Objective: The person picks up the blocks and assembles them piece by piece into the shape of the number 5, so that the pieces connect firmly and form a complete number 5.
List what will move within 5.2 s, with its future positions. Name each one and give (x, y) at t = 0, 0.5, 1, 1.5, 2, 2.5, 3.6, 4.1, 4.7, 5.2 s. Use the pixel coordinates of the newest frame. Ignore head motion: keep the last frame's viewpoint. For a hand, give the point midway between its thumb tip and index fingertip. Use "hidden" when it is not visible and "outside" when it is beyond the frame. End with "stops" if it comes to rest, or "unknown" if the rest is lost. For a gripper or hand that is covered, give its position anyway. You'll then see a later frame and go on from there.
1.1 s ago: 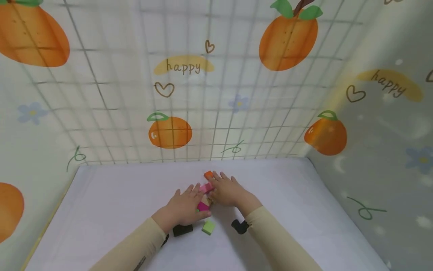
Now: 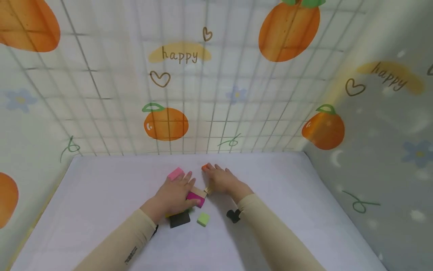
plain wooden block: (199, 192) (194, 185) (194, 182) (196, 178) (197, 177) hidden (198, 172) stops

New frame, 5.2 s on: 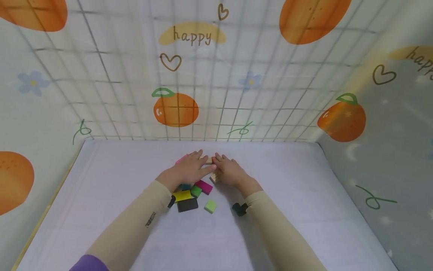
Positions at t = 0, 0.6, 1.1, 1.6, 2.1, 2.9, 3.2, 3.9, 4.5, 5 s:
pink block: (180, 160) (180, 160) (184, 161) (181, 169) (183, 169) (186, 166) (186, 166) (189, 166) stops
left hand: (225, 161) (201, 168) (202, 171) (201, 178) (202, 178) (206, 176) (206, 175) (209, 175) (212, 174) (212, 171)
right hand: (226, 161) (228, 163) (223, 174) (218, 189) (217, 190) (221, 167) stops

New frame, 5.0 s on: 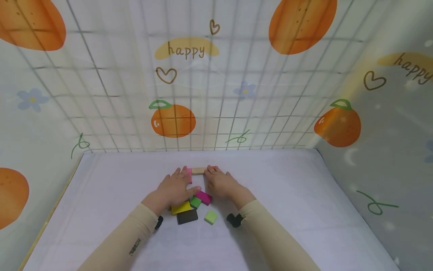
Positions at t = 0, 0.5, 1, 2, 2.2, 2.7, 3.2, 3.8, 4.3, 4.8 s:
long plain wooden block: hidden hidden (179, 195) hidden hidden (174, 201) (170, 204) (167, 208) (165, 210) (165, 210)
magenta block: (204, 197) (204, 197) (198, 195) (202, 199) (202, 201) (198, 198) (191, 195) (188, 191) (190, 186) (190, 187)
small blue block: (186, 197) (186, 197) (186, 199) (190, 201) (192, 200) (183, 204) (180, 206) stops
small green block: (196, 202) (196, 202) (195, 204) (198, 210) (198, 210) (193, 211) (190, 212) stops
yellow block: (181, 208) (181, 208) (189, 208) (184, 214) (187, 215) (184, 216) (180, 220) (174, 221) stops
black block: (187, 217) (187, 217) (190, 217) (190, 223) (191, 223) (189, 226) stops
left hand: (210, 180) (204, 191) (206, 209) (206, 211) (210, 210) (203, 218) (200, 221) (202, 189) (208, 182) (208, 180)
right hand: (220, 175) (219, 173) (212, 200) (218, 203) (221, 201) (217, 204) (208, 205) (204, 202) stops

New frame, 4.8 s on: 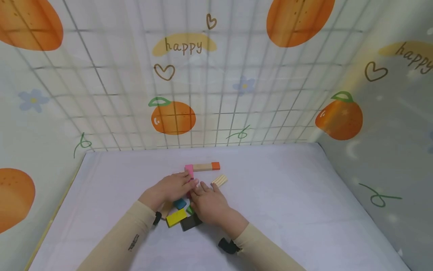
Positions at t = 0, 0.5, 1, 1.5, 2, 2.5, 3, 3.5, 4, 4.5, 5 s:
long plain wooden block: (166, 211) (166, 211) (166, 211) (166, 211) (166, 211) (166, 211) (166, 211) (166, 211) (166, 211) (169, 202) (170, 207)
right hand: (206, 195) (205, 194) (205, 192) (205, 190) (206, 191) (206, 190) (205, 190) (204, 190) (217, 189) (226, 195) (233, 186)

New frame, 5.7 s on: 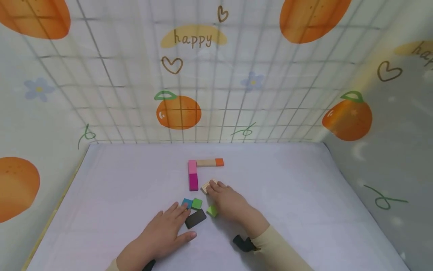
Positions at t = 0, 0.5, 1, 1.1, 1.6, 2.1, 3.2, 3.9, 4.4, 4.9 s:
striped pale wooden block: (209, 186) (207, 187) (206, 186) (206, 186) (218, 194) (222, 194) (224, 192) (236, 197) hidden hidden
long plain wooden block: hidden hidden hidden hidden hidden (173, 212) (190, 210) (207, 205) (204, 204) (210, 198)
small blue block: (187, 203) (187, 206) (187, 206) (187, 206) (184, 207) (183, 206) (217, 205) (223, 205) hidden hidden
small green block: (197, 203) (197, 203) (197, 203) (197, 203) (197, 203) hidden hidden (233, 213) hidden hidden
yellow block: hidden hidden hidden hidden (178, 223) (178, 223) (209, 220) (214, 218) stops
black block: (196, 219) (196, 219) (196, 219) (196, 219) (196, 219) (191, 224) (218, 228) stops
right hand: (226, 191) (225, 191) (224, 191) (224, 191) (235, 196) (202, 212) (228, 217) (245, 211) (227, 205) (230, 202)

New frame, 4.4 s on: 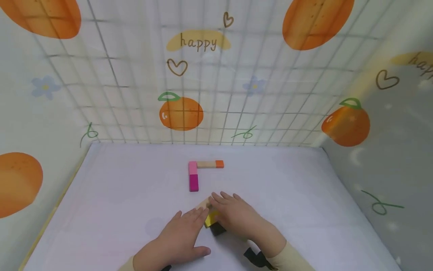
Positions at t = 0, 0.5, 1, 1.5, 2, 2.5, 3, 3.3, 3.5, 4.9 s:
long plain wooden block: (204, 204) (210, 198) (211, 191) (210, 188) stops
left hand: (224, 226) (228, 222) (229, 216) (227, 215) (227, 215) (227, 214) (228, 215) (228, 215) (228, 215) (229, 219)
right hand: (227, 206) (229, 203) (230, 197) (229, 194) (227, 193) unknown

